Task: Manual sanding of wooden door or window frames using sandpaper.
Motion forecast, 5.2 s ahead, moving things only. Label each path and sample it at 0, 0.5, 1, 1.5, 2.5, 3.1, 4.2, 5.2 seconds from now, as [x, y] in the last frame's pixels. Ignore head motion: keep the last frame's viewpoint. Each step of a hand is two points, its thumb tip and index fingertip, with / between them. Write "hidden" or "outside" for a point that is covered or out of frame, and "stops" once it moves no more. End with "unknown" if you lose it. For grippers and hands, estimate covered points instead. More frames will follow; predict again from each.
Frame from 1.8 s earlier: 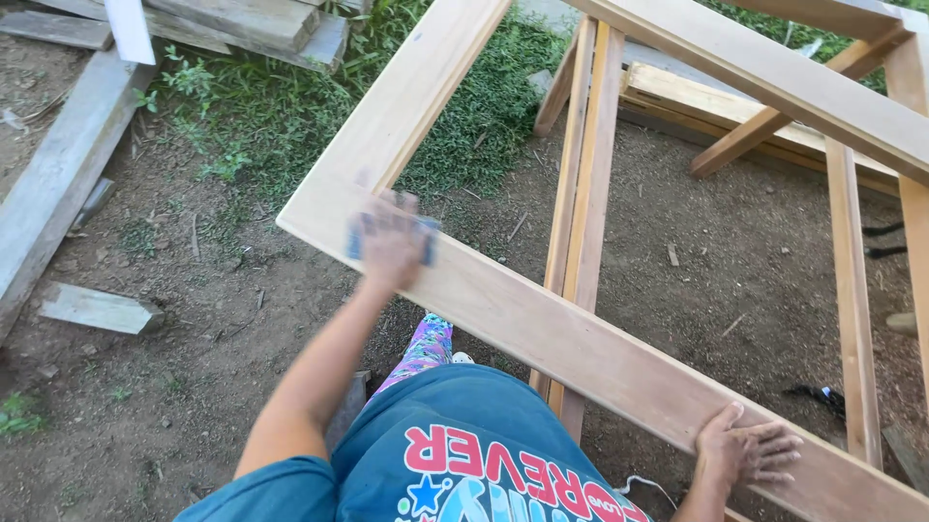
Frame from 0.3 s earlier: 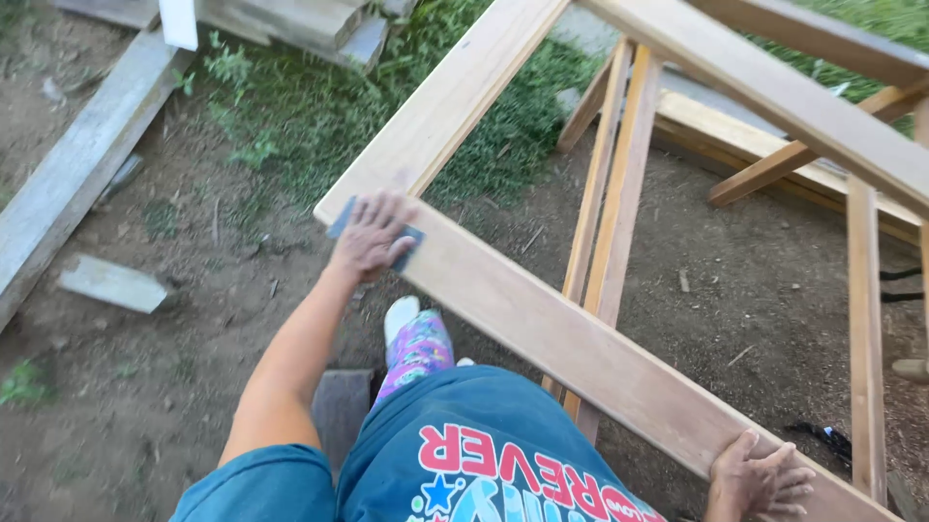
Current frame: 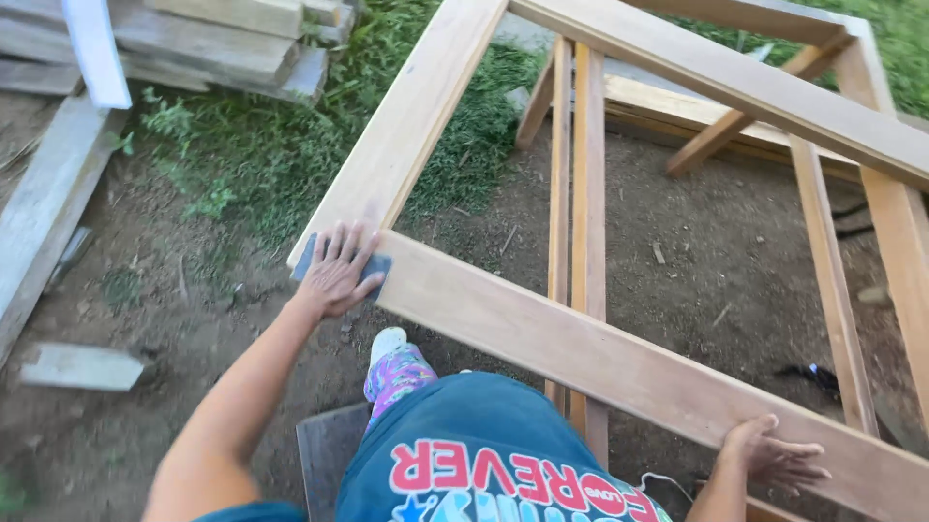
blue-gray sandpaper piece: [341, 267] [334, 272] [375, 284] [509, 344] [643, 402] [785, 459] [761, 444] [680, 408]
left hand: [379, 277]/[373, 233] [342, 316]/[373, 262] [383, 323]/[421, 287] [521, 379]/[555, 347] [656, 437]/[696, 408] [810, 480]/[847, 469] [768, 457]/[824, 463] [702, 439]/[757, 441]
right hand: [774, 414]/[832, 456] [648, 421]/[686, 463] [644, 413]/[654, 435] [686, 437]/[688, 439] outside outside outside outside

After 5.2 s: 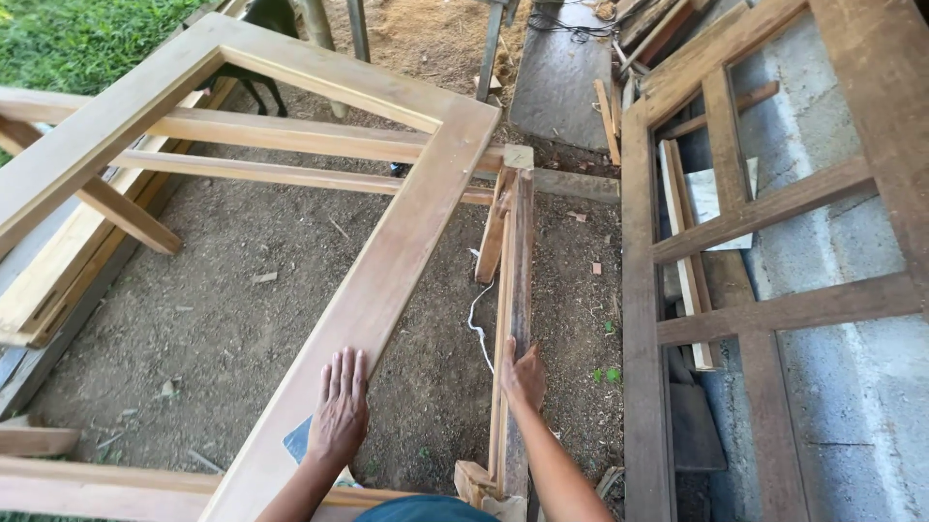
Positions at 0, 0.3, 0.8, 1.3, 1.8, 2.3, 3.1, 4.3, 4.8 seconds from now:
blue-gray sandpaper piece: [318, 434] [307, 452] [305, 465] [307, 456] [302, 472] [300, 463] [434, 223] outside outside
left hand: [360, 401]/[359, 355] [362, 417]/[361, 371] [351, 448]/[332, 402] [352, 442]/[328, 390] [344, 452]/[330, 401] [329, 437]/[329, 388] [449, 206]/[447, 170] [302, 513]/[264, 465] outside

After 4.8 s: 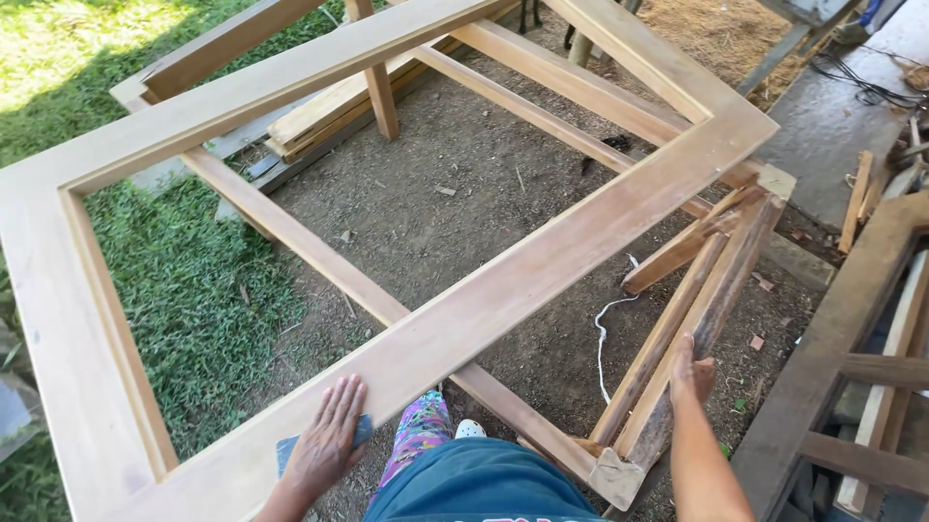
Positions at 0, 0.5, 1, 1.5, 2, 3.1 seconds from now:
blue-gray sandpaper piece: [324, 442] outside outside outside [197, 506] [362, 393]
left hand: [367, 446]/[361, 380] outside/[198, 488] outside outside/[141, 479] [208, 486]/[189, 450] [374, 373]/[358, 335]
right hand: [687, 331]/[696, 363] [673, 336]/[688, 360] [677, 342]/[696, 366] [672, 343]/[694, 368] [715, 344]/[706, 361] [722, 325]/[711, 357]

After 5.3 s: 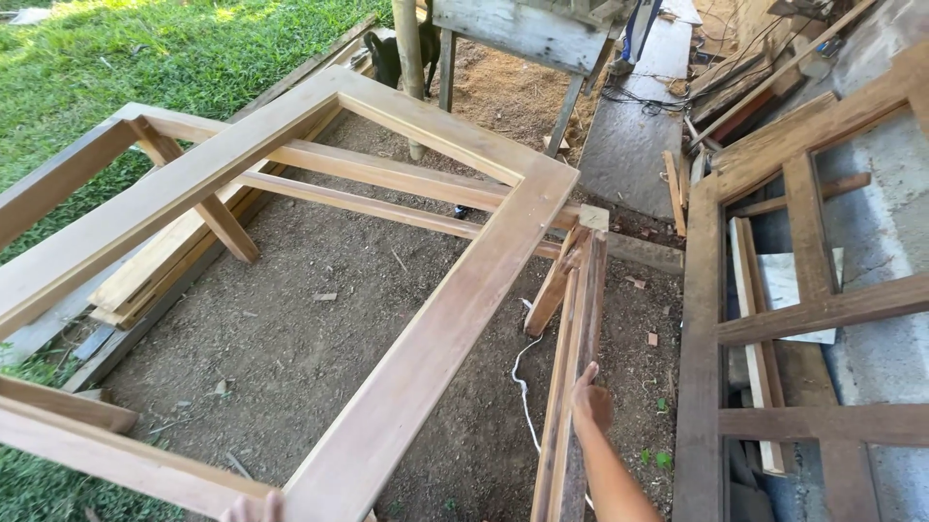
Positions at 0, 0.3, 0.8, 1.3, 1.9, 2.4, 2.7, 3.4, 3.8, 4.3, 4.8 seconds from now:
blue-gray sandpaper piece: hidden [367, 428] [442, 324] [300, 495] hidden hidden hidden [380, 424] [420, 362] [390, 438] [343, 509]
left hand: [317, 492]/[299, 459] [412, 399]/[403, 360] [479, 306]/[472, 277] [342, 456]/[325, 415] unknown
right hand: [594, 363]/[587, 400] [592, 362]/[576, 402] [591, 361]/[581, 397] [586, 359]/[585, 396] [564, 385]/[588, 409] [560, 395]/[582, 411] [560, 389]/[583, 413] [561, 393]/[574, 420] [559, 397]/[572, 423] [558, 393]/[577, 413] [557, 440]/[582, 466]

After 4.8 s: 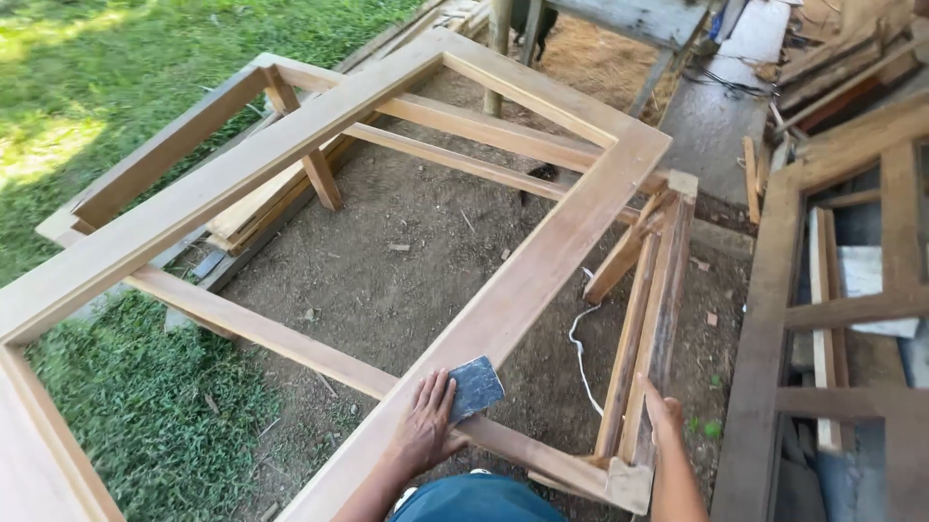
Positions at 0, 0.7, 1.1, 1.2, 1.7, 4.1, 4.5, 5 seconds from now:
blue-gray sandpaper piece: [472, 389] [459, 419] [453, 410] [445, 402] [412, 357] [614, 436] [666, 460] [692, 481]
left hand: [466, 437]/[448, 378] [427, 445]/[440, 414] [424, 435]/[435, 410] [420, 426]/[434, 403] [400, 384]/[404, 360] [605, 465]/[604, 437] [660, 478]/[664, 476] [645, 483]/[641, 477]
right hand: [638, 377]/[656, 405] [700, 463]/[691, 449] [700, 486]/[701, 478] [669, 485]/[679, 480] outside outside outside [688, 476]/[676, 472]

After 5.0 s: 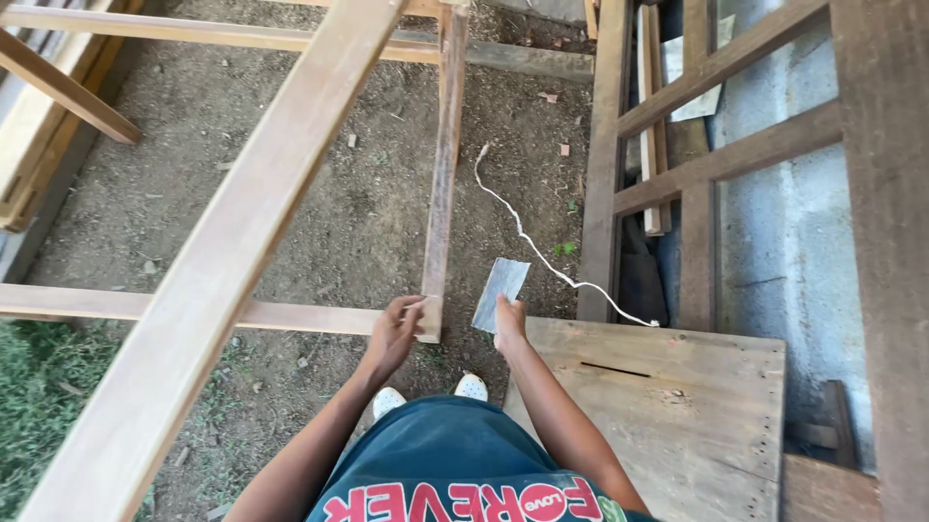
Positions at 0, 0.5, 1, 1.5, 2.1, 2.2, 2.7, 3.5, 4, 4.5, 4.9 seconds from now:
blue-gray sandpaper piece: [499, 294] [460, 272] [466, 217] [437, 250] [452, 246] [452, 242] [460, 244] [440, 248] [426, 251] [418, 245] [417, 220]
left hand: [418, 309]/[423, 305] [270, 372]/[278, 364] [311, 288]/[269, 282] [319, 266]/[281, 265] [320, 265]/[290, 262] [320, 267]/[293, 265] [312, 263]/[291, 268] [310, 265]/[293, 270] [310, 264]/[295, 268] [311, 264]/[297, 270] [311, 266]/[299, 275]
right hand: [494, 291]/[487, 291] [456, 273]/[445, 278] [465, 207]/[450, 215] [457, 241]/[433, 253] [453, 245]/[428, 257] [454, 242]/[428, 253] [458, 246]/[440, 255] [456, 228]/[437, 237] [450, 239]/[423, 255] [440, 232]/[413, 248] [441, 204]/[409, 223]

